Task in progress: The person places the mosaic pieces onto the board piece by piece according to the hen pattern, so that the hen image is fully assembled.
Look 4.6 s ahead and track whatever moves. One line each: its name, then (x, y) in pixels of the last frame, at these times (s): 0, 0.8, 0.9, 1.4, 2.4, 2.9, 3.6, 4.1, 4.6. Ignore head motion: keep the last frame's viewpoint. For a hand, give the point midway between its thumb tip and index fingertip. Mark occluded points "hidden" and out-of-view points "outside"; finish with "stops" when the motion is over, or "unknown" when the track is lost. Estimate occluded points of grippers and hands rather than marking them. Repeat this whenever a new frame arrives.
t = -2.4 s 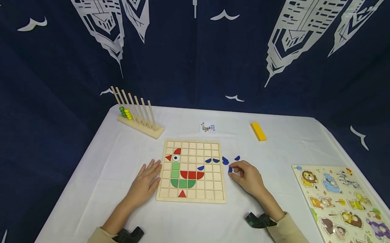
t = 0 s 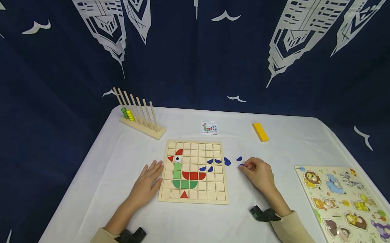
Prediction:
blue half-circle mosaic piece: (241, 165) (242, 164) (243, 164) (246, 162) (247, 162) (239, 161) (218, 168) stops
right hand: (247, 167) (245, 166) (246, 165) (249, 164) (252, 162) (243, 163) (223, 169) (235, 163) (233, 164)

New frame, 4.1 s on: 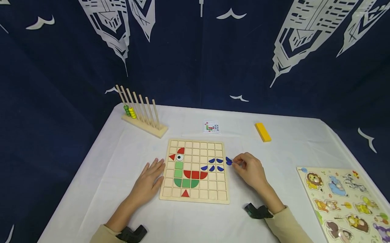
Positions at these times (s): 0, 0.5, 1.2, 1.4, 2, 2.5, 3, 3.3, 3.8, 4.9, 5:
blue half-circle mosaic piece: (229, 163) (229, 163) (230, 162) (230, 163) (214, 177) stops
blue half-circle mosaic piece: (241, 159) (241, 159) (241, 159) (241, 159) (241, 159) (241, 159) (241, 159) (241, 158) (240, 158) (221, 175) (220, 175)
right hand: (237, 163) (235, 164) (235, 164) (234, 163) (219, 177) (220, 174) (245, 156) (247, 157) (245, 159) (226, 176) (226, 176)

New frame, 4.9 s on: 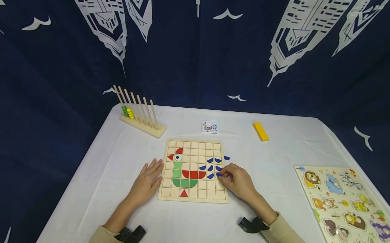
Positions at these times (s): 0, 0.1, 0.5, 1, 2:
blue half-circle mosaic piece: (227, 158) (227, 158) (227, 158) (227, 158) (222, 180)
right hand: (224, 176) (224, 176) (230, 169) (232, 158) (226, 182)

